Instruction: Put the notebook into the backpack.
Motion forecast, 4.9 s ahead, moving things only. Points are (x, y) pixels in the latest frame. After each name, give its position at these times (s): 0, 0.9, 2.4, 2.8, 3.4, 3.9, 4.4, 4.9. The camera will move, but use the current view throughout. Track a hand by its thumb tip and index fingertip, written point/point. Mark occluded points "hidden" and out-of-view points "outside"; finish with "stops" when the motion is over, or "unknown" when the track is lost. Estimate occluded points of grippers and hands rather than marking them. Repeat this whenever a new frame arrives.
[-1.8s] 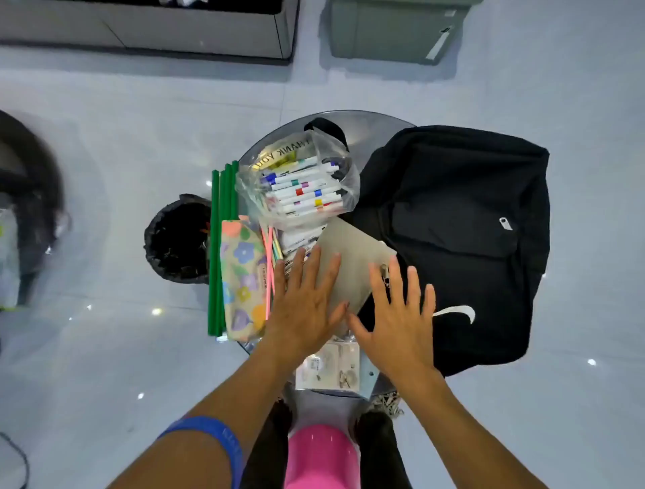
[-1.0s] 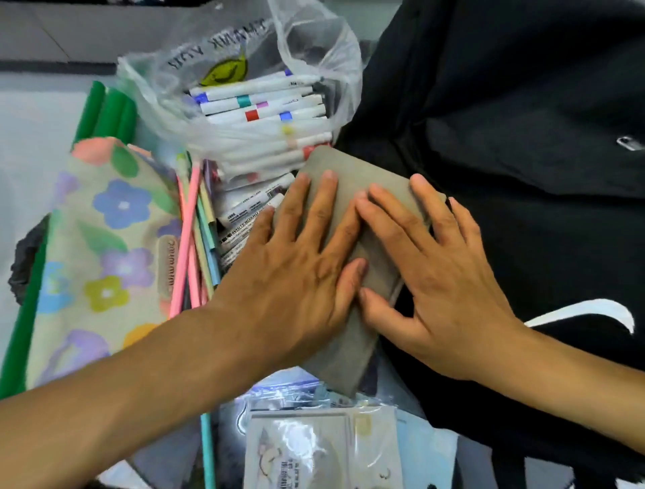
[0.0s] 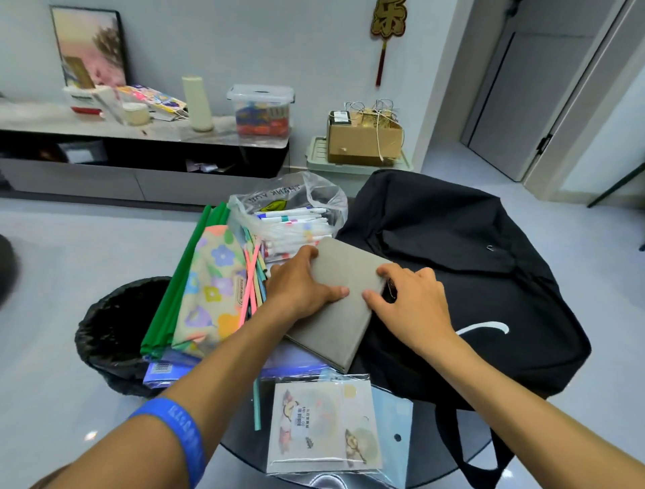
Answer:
grey notebooks: (335, 300) (350, 236) (538, 261) (536, 269) (538, 275) (440, 257) (316, 266) (310, 281)
black backpack: (462, 277) (462, 277) (449, 288) (456, 291) (478, 301) (507, 323) (507, 323) (499, 306)
left hand: (349, 288)/(315, 253) (320, 214)/(321, 212) (477, 326)/(452, 342) (472, 336)/(467, 339) (398, 314)/(406, 298) (353, 232)/(359, 250) (281, 268)/(280, 245) (383, 307)/(413, 297)
right hand: (367, 290)/(381, 273) (392, 248)/(388, 254) (605, 248)/(566, 241) (603, 252)/(563, 248) (598, 259)/(560, 253) (479, 238)/(456, 236) (391, 287)/(389, 293) (391, 313)/(401, 325)

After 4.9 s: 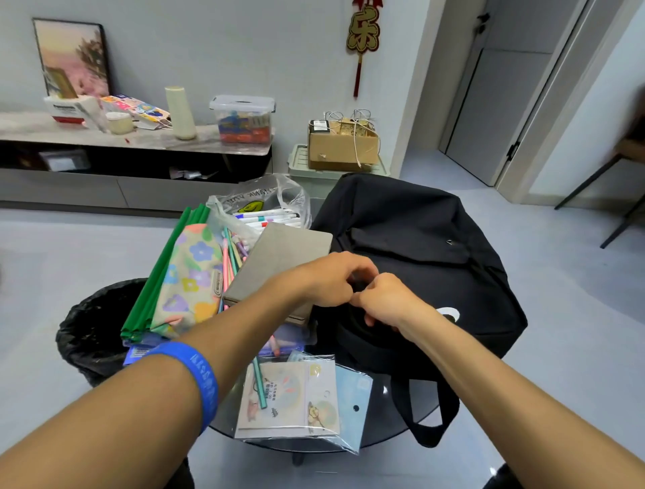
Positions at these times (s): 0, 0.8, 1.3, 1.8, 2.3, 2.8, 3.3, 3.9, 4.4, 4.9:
black backpack: (418, 272) (426, 270) (413, 272) (411, 274) (420, 283) (425, 284) (440, 284) (467, 282) (471, 284) (459, 281)
left hand: (345, 292)/(373, 283) (329, 293)/(358, 290) (342, 305)/(362, 306) (338, 295)/(347, 300) (352, 324)/(371, 310) (363, 312)/(377, 311) (418, 326)/(424, 320) (471, 315)/(450, 319) (467, 310)/(445, 314) (444, 277)/(426, 289)
right hand: (354, 299)/(362, 308) (343, 301)/(359, 305) (362, 307)/(368, 320) (377, 324)/(383, 335) (392, 338)/(396, 358) (397, 334)/(404, 351) (452, 352)/(479, 369) (526, 334)/(566, 348) (543, 297)/(573, 312) (511, 275)/(530, 286)

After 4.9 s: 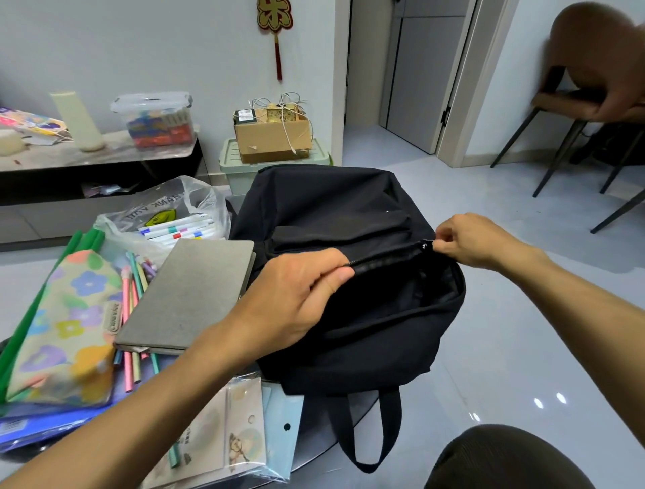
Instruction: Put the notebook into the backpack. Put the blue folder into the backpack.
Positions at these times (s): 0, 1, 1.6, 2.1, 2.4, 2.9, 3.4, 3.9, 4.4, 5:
grey notebooks: (190, 293) (192, 293) (285, 223) (418, 242) (437, 244) (348, 280) (340, 239) (335, 236) hidden hidden
black backpack: (345, 274) (246, 313) (246, 313) (323, 280) (335, 284) (341, 242) (341, 225) (347, 250) (357, 264) (357, 264)
left hand: (348, 266)/(333, 282) (184, 288)/(159, 290) (222, 231)/(242, 252) (356, 322)/(343, 328) (305, 217)/(299, 240) (328, 80)/(328, 109) (332, 55)/(340, 72) (315, 111)/(322, 123) (223, 279)/(221, 279) (84, 324)/(72, 294)
right hand: (437, 244)/(455, 252) (222, 299)/(236, 296) (305, 212)/(298, 209) (440, 225)/(434, 227) (469, 223)/(455, 234) (367, 275)/(365, 279) (320, 254)/(322, 254) (303, 266)/(303, 272) (231, 289)/(236, 311) (147, 393)/(154, 371)

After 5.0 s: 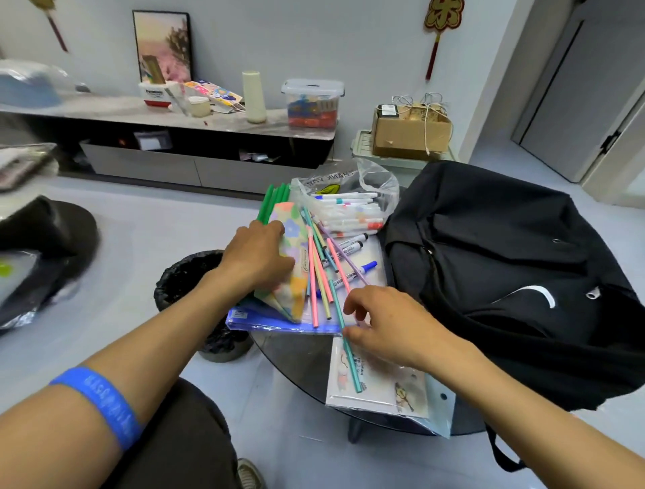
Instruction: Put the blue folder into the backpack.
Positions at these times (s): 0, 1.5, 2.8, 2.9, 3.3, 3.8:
blue folders: (282, 318) (282, 318) (271, 298) (272, 295) (247, 233) (199, 98)
clear folders with green spines: (267, 217) (271, 238) (279, 238) (278, 238) (291, 229) (282, 240)
floral pencil case: (285, 262) (316, 256) (316, 265) (316, 266) (325, 262) (317, 254)
pastel pencils: (324, 270) (364, 260) (361, 268) (361, 269) (366, 270) (368, 274)
left hand: (290, 257)/(281, 233) (283, 246)/(275, 256) (279, 264)/(264, 268) (275, 271)/(273, 272) (240, 236)/(235, 230) (201, 173)/(175, 158)
right hand: (341, 324)/(342, 309) (299, 274)/(315, 275) (274, 270)/(296, 260) (273, 266)/(299, 243) (290, 256)/(305, 214) (276, 270)/(299, 229)

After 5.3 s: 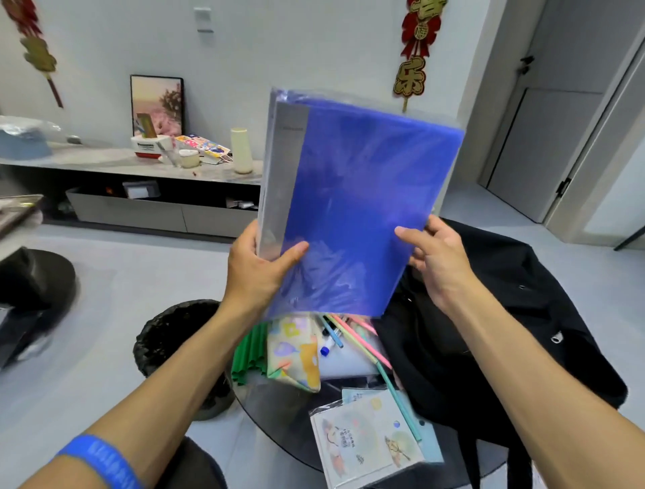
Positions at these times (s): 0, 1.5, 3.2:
blue folders: (353, 207) (456, 162) (450, 262)
left hand: (310, 242)/(289, 228) (310, 158)/(329, 171) (403, 273)/(403, 265)
right hand: (400, 228)/(408, 206) (572, 179)/(566, 199) (496, 270)/(472, 257)

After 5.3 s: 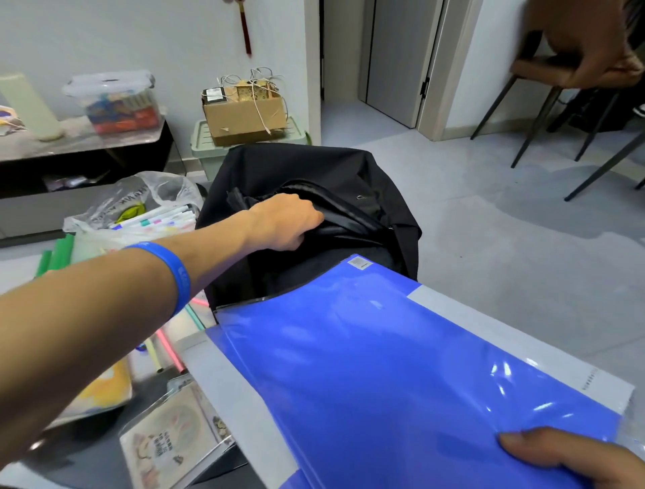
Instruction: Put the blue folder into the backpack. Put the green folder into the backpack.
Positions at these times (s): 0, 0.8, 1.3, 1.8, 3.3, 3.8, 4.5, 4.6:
black backpack: (312, 222) (318, 222) (321, 224) (349, 270) (302, 274) stops
blue folders: (403, 388) (379, 349) (403, 351) (352, 289) (250, 304) stops
clear folders with green spines: (54, 260) (54, 260) (54, 260) (54, 260) (36, 334) (58, 315) outside outside
floral pencil case: (96, 383) (96, 383) (96, 383) (96, 383) (46, 334) (74, 309) (114, 291) (118, 290)
left hand: (296, 230)/(301, 222) (305, 223)/(328, 222) (311, 233)/(330, 232) (327, 235)/(348, 231) (28, 355)/(32, 360) (79, 337)/(74, 334) outside outside
right hand: outside (412, 378)/(430, 341) (439, 371)/(476, 344) (374, 300)/(370, 292) (23, 419)/(14, 374) (52, 358)/(66, 340) (113, 343)/(117, 319) (116, 340)/(122, 316)

